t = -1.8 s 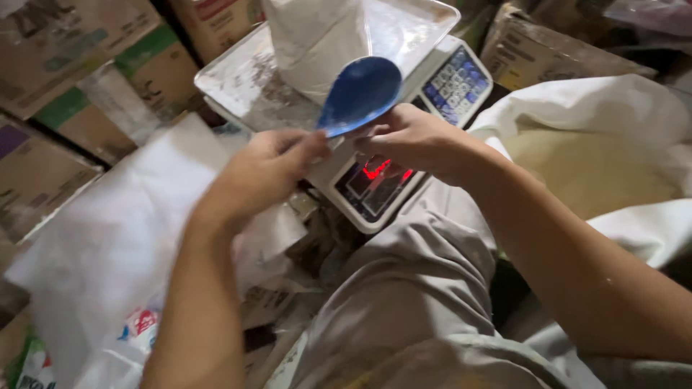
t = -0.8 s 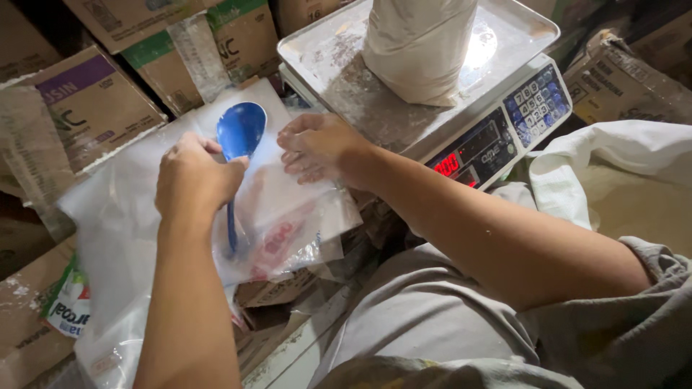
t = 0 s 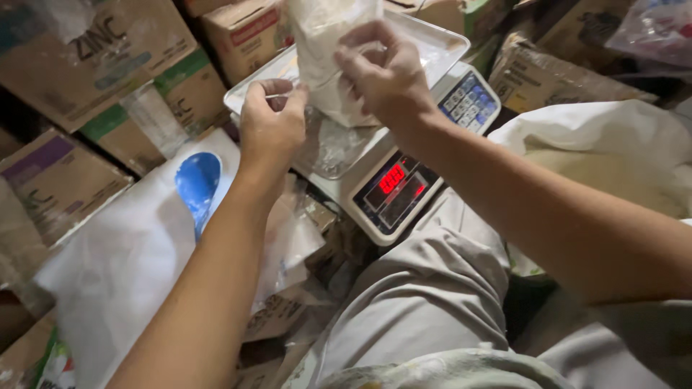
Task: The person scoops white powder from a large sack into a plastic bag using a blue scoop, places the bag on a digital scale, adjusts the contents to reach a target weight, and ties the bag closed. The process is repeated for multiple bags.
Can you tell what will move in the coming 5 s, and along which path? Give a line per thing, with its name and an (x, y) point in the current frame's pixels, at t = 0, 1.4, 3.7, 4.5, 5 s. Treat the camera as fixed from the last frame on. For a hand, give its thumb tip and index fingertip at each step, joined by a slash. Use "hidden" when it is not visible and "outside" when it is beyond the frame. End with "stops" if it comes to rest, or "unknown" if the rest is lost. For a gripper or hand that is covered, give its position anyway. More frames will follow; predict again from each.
plastic bag of white powder: (330, 59) (345, 37) (482, 102) (368, 92) (339, 98)
left hand: (301, 85)/(283, 85) outside outside outside (367, 8)/outside
right hand: (340, 56)/(345, 47) outside outside outside outside

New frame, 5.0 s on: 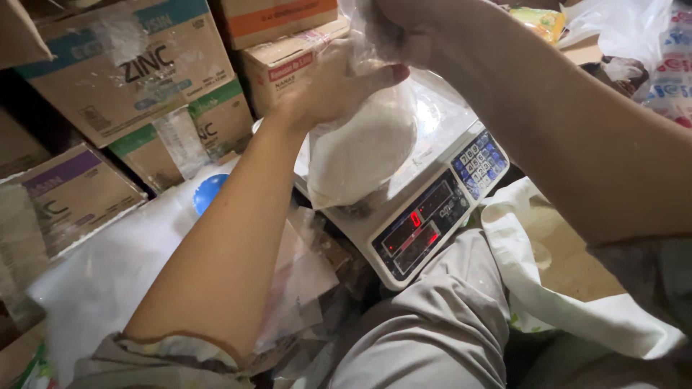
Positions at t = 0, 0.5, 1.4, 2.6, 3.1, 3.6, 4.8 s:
plastic bag of white powder: (362, 140) (367, 137) (371, 148) (374, 150) (386, 162) (382, 162) (480, 101)
left hand: (406, 73)/(369, 56) (399, 49)/(403, 79) (400, 69)/(394, 70) (411, 79)/(407, 98) (428, 103)/(417, 113) (429, 113)/(415, 108) (423, 35)/(435, 45)
right hand: outside/(360, 1) outside/(377, 20) (464, 29)/outside (415, 85)/(426, 68) (421, 72)/(429, 77) (412, 106)/(412, 84) (407, 81)/(394, 84)

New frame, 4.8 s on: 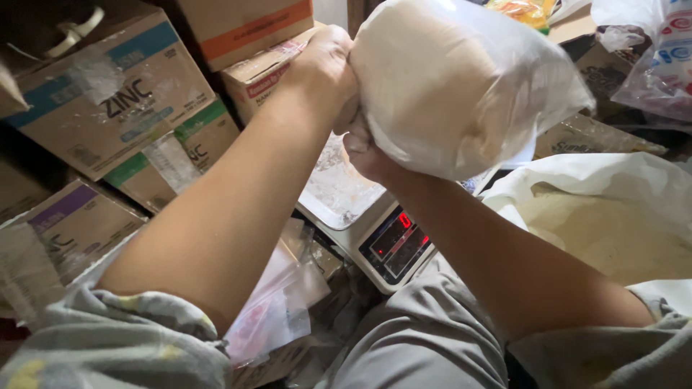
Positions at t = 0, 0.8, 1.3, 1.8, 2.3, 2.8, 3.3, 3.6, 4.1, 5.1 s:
plastic bag of white powder: (454, 92) (467, 61) (367, 121) (362, 145) (384, 156) (373, 179) (357, 164) (358, 167) (362, 156) (371, 152)
left hand: (388, 29)/(403, 37) outside/(355, 9) outside (365, 57)/(369, 53) (380, 75)/(372, 64) (354, 100)/(357, 63) (351, 86)/(354, 75) (345, 67)/(304, 53) (333, 71)/(307, 49) (367, 76)/(360, 75)
right hand: (375, 79)/(362, 83) (334, 51)/(328, 74) (366, 32)/(379, 66) (380, 36)/(377, 65) (387, 40)/(379, 64) (353, 87)/(362, 64) (361, 77)/(360, 62) (363, 70)/(372, 44) (362, 77)/(391, 45) (387, 79)/(410, 35)

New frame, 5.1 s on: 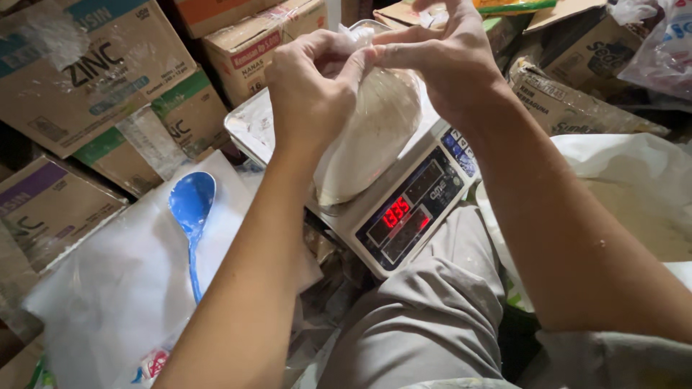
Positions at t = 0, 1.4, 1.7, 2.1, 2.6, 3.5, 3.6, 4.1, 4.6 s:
plastic bag of white powder: (368, 135) (371, 161) (411, 148) (370, 136) (356, 121) (661, 185) outside outside outside
left hand: (364, 48)/(357, 47) (376, 1)/(368, 3) (397, 31)/(399, 59) (304, 15)/(329, 28) (318, 151)/(333, 140) (581, 193)/(542, 186) (647, 223)/(604, 209) outside outside
right hand: (386, 52)/(413, 2) (355, 43)/(382, 36) (361, 43)/(377, 54) (342, 70)/(389, 64) (354, 47)/(382, 57) outside outside outside outside

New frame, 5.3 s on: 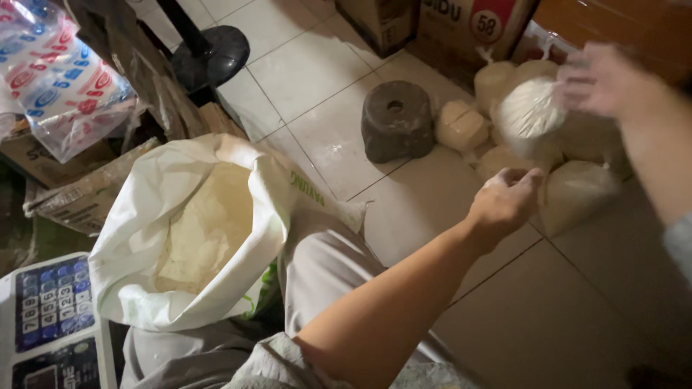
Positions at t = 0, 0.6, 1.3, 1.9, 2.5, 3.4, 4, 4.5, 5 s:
plastic bag of white powder: (532, 110) (582, 99) hidden hidden hidden hidden hidden hidden hidden
left hand: (538, 172)/(525, 176) (499, 188)/(502, 182) (346, 214)/(349, 219) (180, 294)/(199, 348) outside outside outside outside outside
right hand: (588, 47)/(570, 61) (514, 102)/(507, 105) (397, 143)/(399, 143) (205, 193)/(217, 191) (61, 360)/(96, 343) outside outside outside outside

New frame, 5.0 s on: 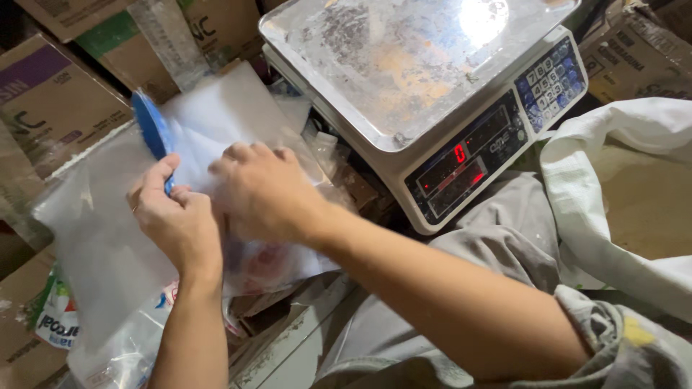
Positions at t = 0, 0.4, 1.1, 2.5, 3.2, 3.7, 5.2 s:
blue plastic scoop: (156, 135) (136, 145) (156, 122) (154, 159) (154, 159) hidden hidden
empty clear plastic bag: (249, 146) (236, 136) (285, 75) (430, 50) (466, 48) (679, 100) outside
empty clear plastic bag: hidden hidden (228, 124) (104, 165) (276, 164) stops
left hand: (179, 196)/(177, 161) (177, 199)/(180, 164) (205, 177)/(195, 169) (38, 200)/(47, 210) (396, 81)/(399, 115) (584, 58)/(585, 89) outside/(622, 250)
right hand: (233, 209)/(214, 168) (225, 187)/(228, 185) (356, 24)/(357, 31) (542, 29)/(542, 14) outside outside outside

